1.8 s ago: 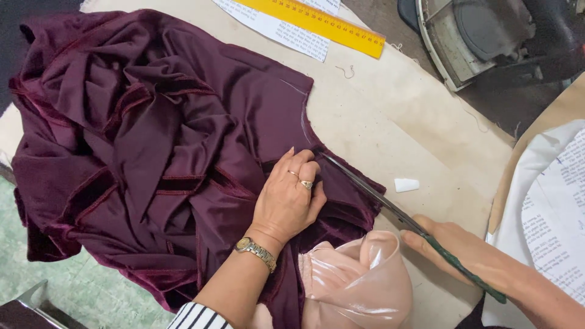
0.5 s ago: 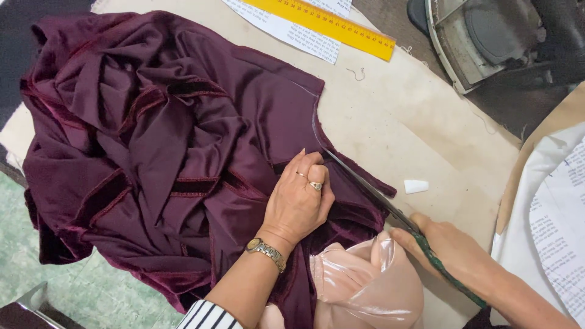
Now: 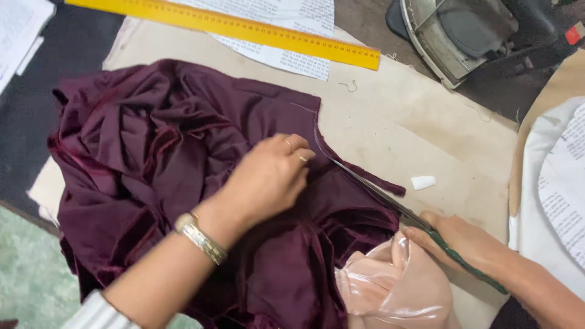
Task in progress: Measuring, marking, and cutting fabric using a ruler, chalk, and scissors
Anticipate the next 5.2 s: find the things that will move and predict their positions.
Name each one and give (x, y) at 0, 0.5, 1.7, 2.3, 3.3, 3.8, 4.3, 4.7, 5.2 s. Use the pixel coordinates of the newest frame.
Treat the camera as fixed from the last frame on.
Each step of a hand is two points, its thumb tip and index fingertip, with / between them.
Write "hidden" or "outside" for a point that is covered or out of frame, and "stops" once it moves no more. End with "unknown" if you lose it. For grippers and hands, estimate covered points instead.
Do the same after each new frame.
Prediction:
large green-handled scissors: (416, 219) (412, 225) (404, 229) (394, 231) (388, 243) (382, 245) (376, 249) (372, 246) (370, 248)
burgundy dress with peach sleeves: (224, 206) (216, 199) (213, 191) (211, 185) (211, 180) (211, 178) (208, 183) stops
left hand: (304, 172)/(314, 158) (290, 173)/(310, 149) (293, 169)/(312, 148) (293, 168)/(312, 146) (286, 145)/(310, 124) stops
right hand: (406, 230)/(428, 242) (404, 235)/(420, 249) (395, 238)/(410, 265) (384, 241)/(396, 257) (370, 256)/(403, 266) (360, 264)/(387, 277) (372, 250)/(382, 271) (356, 253)/(374, 274) (353, 252)/(372, 279)

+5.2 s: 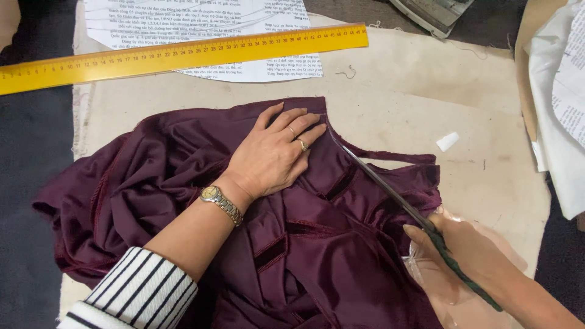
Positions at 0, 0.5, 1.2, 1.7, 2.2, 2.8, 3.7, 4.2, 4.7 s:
large green-handled scissors: (420, 220) (405, 222) (392, 229) (379, 229) (373, 231) (366, 223) (366, 216) (512, 215) (526, 200)
burgundy dress with peach sleeves: (249, 228) (252, 226) (252, 226) (255, 225) (253, 224) (255, 224) (255, 222) (269, 223) (288, 242)
thin burgundy fabric strip: (377, 154) (377, 154) (377, 154) (377, 154) (377, 154) (377, 154) (377, 154) (377, 154) (424, 61)
left hand: (309, 157)/(325, 127) (308, 152)/(324, 126) (307, 151)/(324, 125) (308, 152)/(324, 123) (308, 151)/(325, 124) (308, 150)/(324, 120) (308, 149)/(324, 120) (351, 139)/(354, 129) (417, 63)/(418, 53)
right hand: (406, 230)/(433, 248) (394, 233)/(414, 244) (376, 228)/(392, 257) (363, 230)/(376, 255) (359, 232)/(377, 264) (353, 219)/(368, 252) (351, 213)/(363, 249) (487, 225)/(502, 244) (507, 221)/(535, 211)

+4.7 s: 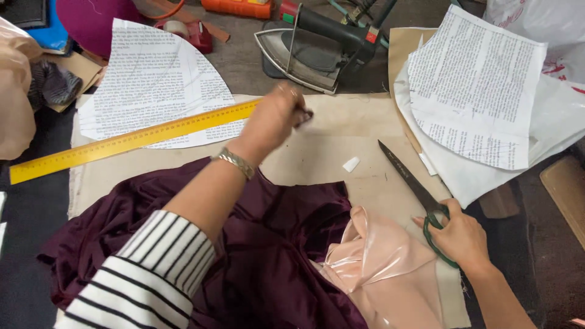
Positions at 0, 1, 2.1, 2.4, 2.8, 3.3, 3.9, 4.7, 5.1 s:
large green-handled scissors: (426, 200) (417, 192) stops
thin burgundy fabric strip: (303, 116) (279, 98) stops
left hand: (301, 117)/(299, 112) (272, 236)/(282, 204) (246, 251)/(246, 245) (280, 299)/(269, 293) (271, 304)/(253, 314) (271, 257)/(260, 261) (291, 210)/(270, 197) (279, 203)/(273, 202) (276, 202)/(272, 201)
right hand: (416, 220)/(440, 208) (340, 191)/(351, 187) (365, 192)/(368, 198) (362, 192)/(368, 199) (361, 192)/(369, 200) (361, 192)/(368, 199) (364, 197)/(366, 199) stops

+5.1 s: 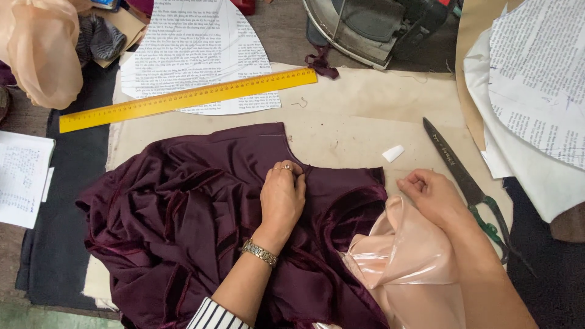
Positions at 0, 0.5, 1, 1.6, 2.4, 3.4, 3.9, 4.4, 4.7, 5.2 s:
left hand: (302, 178)/(298, 176) (300, 177)/(297, 176) (299, 177)/(297, 176) (315, 186)/(298, 175) (309, 186)/(301, 176) stops
right hand: (402, 186)/(405, 189) (401, 185)/(404, 188) (401, 184)/(404, 188) (400, 183)/(403, 188) (402, 182)/(403, 188) (369, 191)/(380, 185) (370, 192)/(380, 183) (379, 191)/(387, 179) (381, 191)/(390, 181) (379, 203)/(377, 199)

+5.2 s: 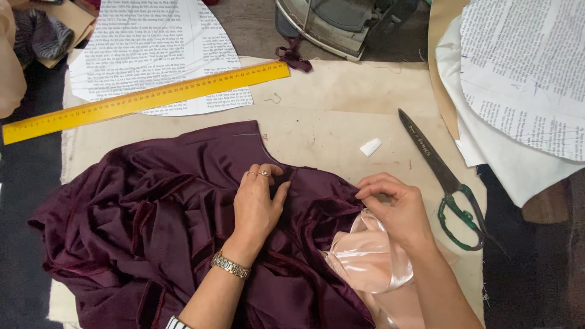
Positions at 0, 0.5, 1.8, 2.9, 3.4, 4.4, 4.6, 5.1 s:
burgundy dress with peach sleeves: (218, 236) (218, 236) (215, 277) (221, 291) (222, 294) (213, 310) (214, 301) (222, 278)
left hand: (287, 186)/(279, 177) (287, 186)/(279, 177) outside/(224, 316) outside outside outside outside (256, 287)/(254, 282)
right hand: (359, 199)/(357, 196) (375, 184)/(374, 173) (395, 300)/(391, 294) (373, 328)/(355, 310) outside (409, 286)/(411, 286) (402, 279)/(404, 278) (402, 304)/(396, 273)

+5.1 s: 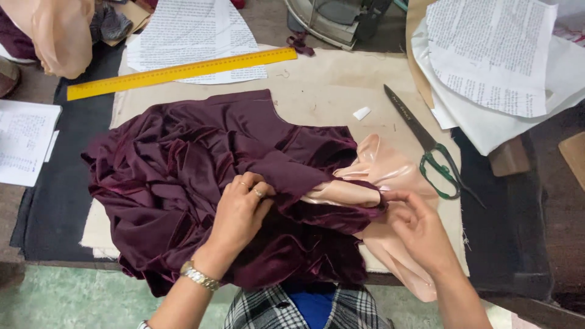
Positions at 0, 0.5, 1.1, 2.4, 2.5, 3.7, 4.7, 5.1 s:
burgundy dress with peach sleeves: (242, 192) (240, 192) (238, 194) (229, 185) (230, 185) (226, 183) (227, 185) (235, 190)
left hand: (270, 202)/(269, 194) (266, 236)/(253, 230) (238, 211)/(224, 204) (228, 175)/(223, 181) (228, 173)/(225, 181) (232, 187)/(229, 193) (168, 198)/(181, 181) (158, 201)/(168, 178)
right hand: (392, 222)/(386, 195) (349, 224)/(343, 197) (366, 205)/(360, 199) (372, 196)/(364, 190) (376, 196)/(367, 190) (359, 224)/(362, 224) (367, 206)/(358, 201) (382, 215)/(400, 204)

